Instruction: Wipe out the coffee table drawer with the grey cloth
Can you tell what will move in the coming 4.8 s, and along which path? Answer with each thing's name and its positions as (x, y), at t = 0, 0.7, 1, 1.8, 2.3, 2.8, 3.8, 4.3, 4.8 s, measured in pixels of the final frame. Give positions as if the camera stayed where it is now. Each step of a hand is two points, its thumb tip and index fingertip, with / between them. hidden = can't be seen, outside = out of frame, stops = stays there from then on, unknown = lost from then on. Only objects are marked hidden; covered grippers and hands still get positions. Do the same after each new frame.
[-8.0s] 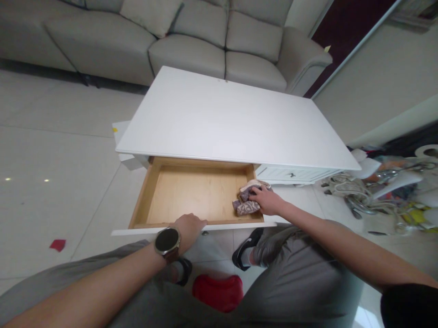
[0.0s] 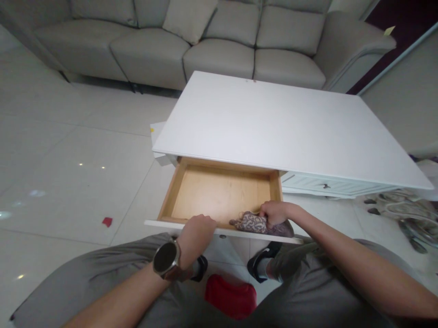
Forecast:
grey patterned cloth: (261, 224) (221, 219) (176, 215) (186, 216) (209, 218) (190, 201) (239, 184) (230, 201) (221, 186)
right hand: (271, 230)/(264, 226) (223, 225)/(224, 222) (174, 221)/(175, 215) (187, 223)/(183, 217) (214, 223)/(210, 220) (192, 194)/(193, 193) (242, 195)/(233, 181) (241, 210)/(226, 204) (226, 197)/(216, 185)

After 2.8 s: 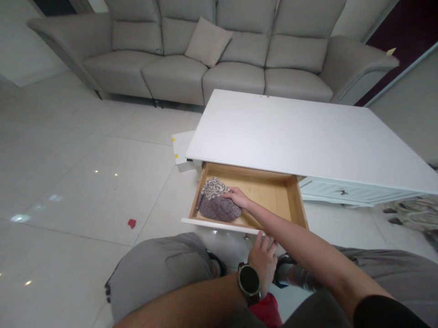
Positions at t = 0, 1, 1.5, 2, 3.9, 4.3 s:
grey patterned cloth: (218, 201) (257, 189) (250, 204) (241, 190) (218, 190) (237, 192)
left hand: (273, 255)/(283, 246) (276, 255)/(283, 240) (273, 250)/(274, 232) unknown
right hand: (220, 195)/(220, 194) (261, 200)/(251, 186) (262, 213)/(246, 207) (246, 201)/(236, 189) (218, 203)/(207, 196) (248, 203)/(233, 195)

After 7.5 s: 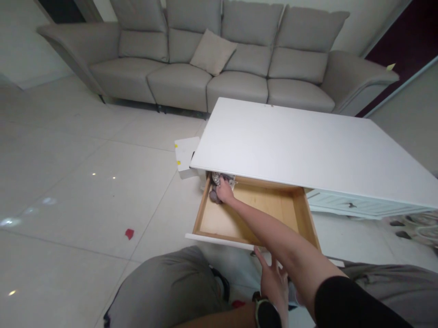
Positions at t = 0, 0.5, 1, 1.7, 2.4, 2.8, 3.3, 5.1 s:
grey patterned cloth: (220, 186) (203, 208) (203, 218) (245, 201) (266, 193) (291, 218) (303, 228) hidden
left hand: (288, 274)/(295, 263) (291, 274)/(298, 268) (289, 273)/(296, 267) (286, 273)/(291, 260) (283, 269)/(288, 254) (284, 272)/(289, 258) (280, 273)/(286, 265) (269, 267)/(275, 263)
right hand: (218, 186)/(219, 174) (212, 224)/(199, 214) (215, 228)/(199, 223) (248, 215)/(235, 206) (275, 200)/(273, 201) (298, 226)/(297, 227) (314, 231)/(306, 233) unknown

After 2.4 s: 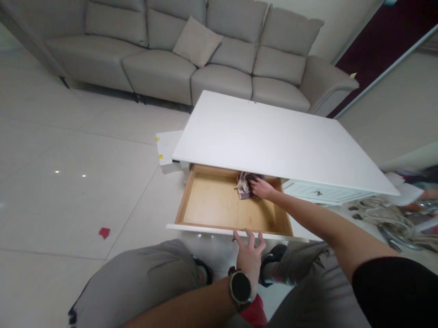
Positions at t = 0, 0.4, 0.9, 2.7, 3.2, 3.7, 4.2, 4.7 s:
grey patterned cloth: (248, 185) (269, 207) (279, 214) hidden (271, 207) (313, 192) (274, 181) (248, 207)
left hand: (260, 251)/(265, 238) (261, 253)/(266, 241) (257, 254)/(263, 247) (247, 249)/(253, 246) (247, 247)/(252, 247) (246, 242)/(250, 245) (247, 244)/(249, 246) (250, 242)/(252, 245)
right hand: (256, 191)/(254, 193) (275, 213)/(274, 214) (287, 216)/(281, 218) unknown

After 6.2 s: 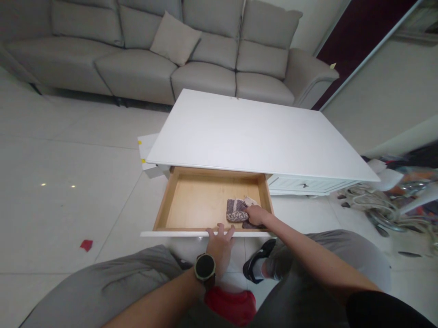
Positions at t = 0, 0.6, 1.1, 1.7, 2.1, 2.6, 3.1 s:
grey patterned cloth: (242, 211) (242, 195) (244, 192) (244, 193) (244, 193) (245, 194) (241, 199)
right hand: (249, 218)/(244, 215) (246, 200)/(244, 198) (243, 201)/(241, 199) (244, 202)/(242, 200) (243, 202)/(242, 201) (242, 203)/(241, 201) (247, 199)/(243, 194)

